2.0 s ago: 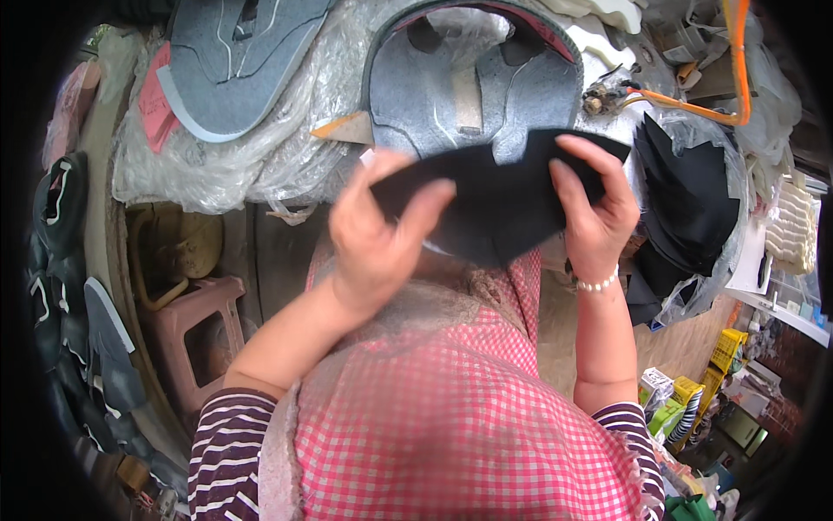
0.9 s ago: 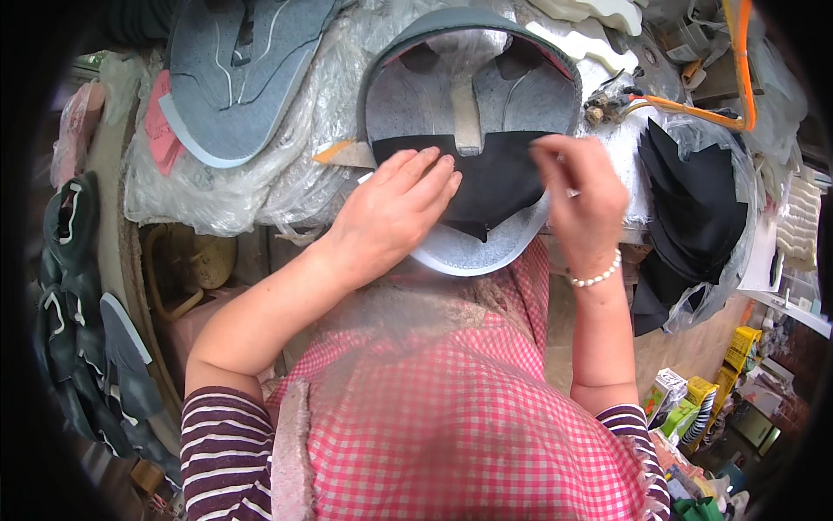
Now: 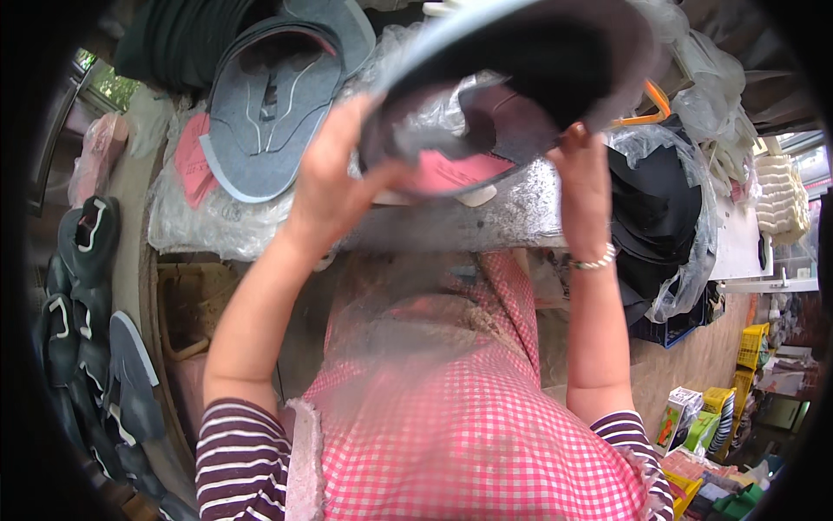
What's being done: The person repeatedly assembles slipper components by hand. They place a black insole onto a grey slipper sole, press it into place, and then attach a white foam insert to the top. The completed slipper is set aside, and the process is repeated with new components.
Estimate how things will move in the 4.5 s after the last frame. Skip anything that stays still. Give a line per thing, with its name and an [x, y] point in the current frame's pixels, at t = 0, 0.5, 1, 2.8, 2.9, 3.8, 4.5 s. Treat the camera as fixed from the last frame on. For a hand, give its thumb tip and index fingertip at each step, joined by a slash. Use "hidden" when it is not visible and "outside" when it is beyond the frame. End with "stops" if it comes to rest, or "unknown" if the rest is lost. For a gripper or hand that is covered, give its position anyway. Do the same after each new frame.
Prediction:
grey shoe upper: [501, 91] [371, 114] [395, 122] [553, 121] [552, 121] [416, 118] [438, 216]
black fabric insole piece: [540, 65] [345, 112] [387, 99] [585, 91] [584, 91] [405, 87] hidden
glue spray gun with orange hose: [557, 126] [563, 118] [572, 150] [619, 134] [616, 137] [528, 157] [571, 150]
left hand: [392, 153]/[379, 96] [349, 158]/[349, 139] [373, 167]/[366, 161] [566, 74]/[549, 59] [566, 74]/[553, 56] [366, 157]/[365, 171] [371, 276]/[393, 263]
right hand: [591, 143]/[581, 112] [568, 118]/[565, 124] [592, 150]/[594, 128] [612, 136]/[628, 117] [611, 139]/[627, 120] [545, 161]/[552, 125] [596, 193]/[580, 184]

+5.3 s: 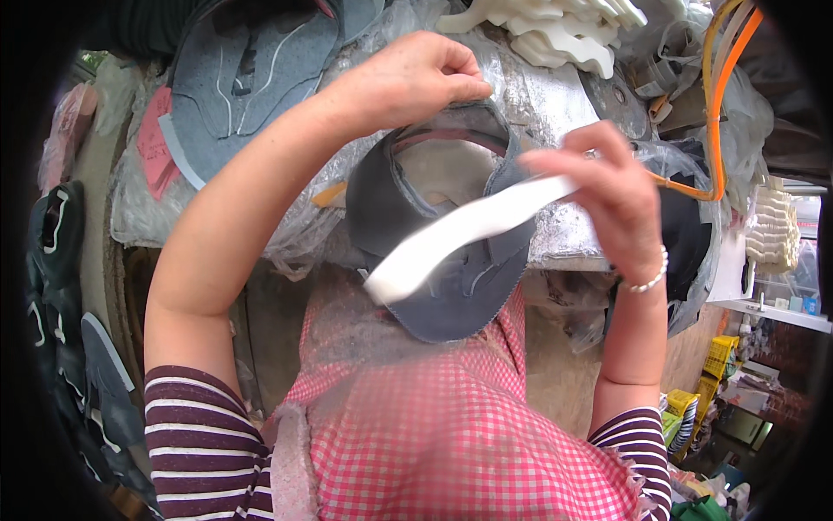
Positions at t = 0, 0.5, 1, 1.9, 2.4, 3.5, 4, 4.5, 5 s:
grey shoe upper: [440, 234] [442, 244] [454, 264] [440, 253] [511, 301] [480, 251] [497, 302] [499, 280] [377, 107]
glue spray gun with orange hose: [609, 174] [609, 174] [609, 174] [609, 174] [609, 174] [609, 174] [609, 174] [609, 174] [593, 164]
white foam insert: [469, 224] [440, 163] [449, 208] [471, 133] [486, 163] [383, 265] [492, 226] [489, 271] [306, 188]
left hand: [483, 91]/[463, 100] [502, 115]/[481, 121] [438, 183]/[461, 165] [416, 140]/[430, 107] [468, 174]/[500, 152] [369, 215]/[397, 204] [439, 305]/[469, 223] [453, 317]/[467, 293] [334, 243]/[338, 203]
right hand: [555, 185]/[533, 152] [503, 155]/[534, 139] [515, 206]/[492, 201] [529, 136]/[564, 113] [591, 217]/[576, 158] [520, 183]/[531, 133] [529, 306]/[578, 303] [512, 298]/[530, 275] [610, 163]/[600, 163]

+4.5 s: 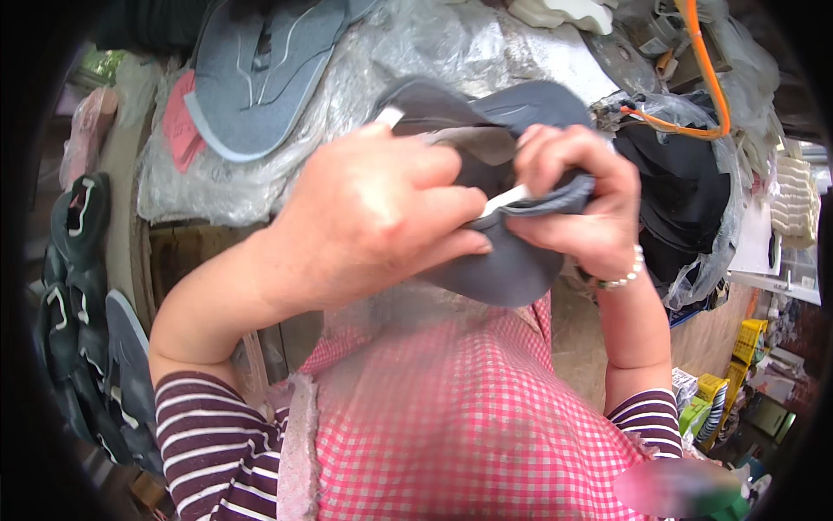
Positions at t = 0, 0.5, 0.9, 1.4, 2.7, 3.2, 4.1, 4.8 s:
grey shoe upper: [501, 195] [380, 66] [378, 78] [362, 68] [99, 155] hidden hidden hidden
glue spray gun with orange hose: [612, 113] [603, 113] [610, 114] [598, 92] [606, 50] [608, 75] [565, 137] [659, 172]
white foam insert: [497, 202] [329, 143] [333, 170] [362, 169] hidden hidden hidden hidden
grey shoe upper: [260, 68] [260, 68] [260, 68] [260, 68] [260, 68] [260, 68] [267, 60] [283, 39]
left hand: [460, 240]/[469, 208] [348, 192]/[349, 150] [347, 214]/[356, 189] [374, 206]/[378, 191] unknown
right hand: [518, 215]/[531, 187] [617, 112]/[609, 113] [605, 131]/[619, 95] [620, 102]/[625, 67] [666, 91]/[674, 19] [656, 98]/[629, 62] [588, 140]/[577, 127] [696, 196]/[674, 136]

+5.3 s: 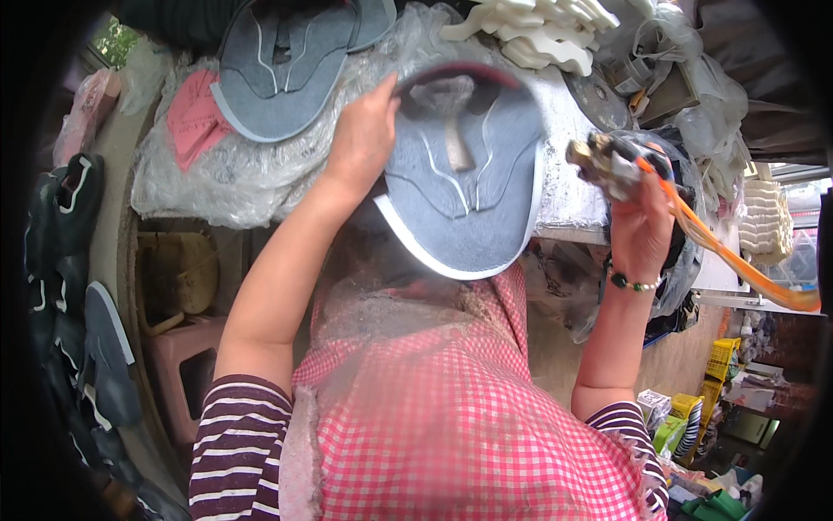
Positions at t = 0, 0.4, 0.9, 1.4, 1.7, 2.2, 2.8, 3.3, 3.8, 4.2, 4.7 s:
glue spray gun with orange hose: [614, 164] [511, 135] [556, 135] [510, 176] [593, 172] [560, 136] [559, 129] stops
grey shoe upper: [462, 169] [459, 176] [462, 174] [461, 174] [461, 175] [401, 139] [440, 156] stops
black fabric insole piece: hidden hidden hidden hidden hidden hidden [645, 164] [702, 149] [457, 221] [444, 206] [443, 206]
left hand: [395, 98]/[397, 71] [395, 134]/[392, 101] [409, 127]/[403, 97] [405, 135]/[399, 107] [393, 125]/[389, 115] [297, 99]/[290, 89] [341, 119]/[336, 81] [454, 264]/[453, 213] [415, 216]/[404, 205] [404, 186]/[387, 173] [404, 186]/[396, 162]
right hand: [651, 180]/[652, 147] [518, 137]/[527, 106] [560, 144]/[574, 117] [514, 183]/[532, 153] [605, 174]/[616, 152] [573, 129]/[562, 128] [637, 187]/[651, 196] [667, 173]/[673, 180] [506, 205]/[535, 163] [489, 196]/[475, 188] [482, 190]/[483, 179]

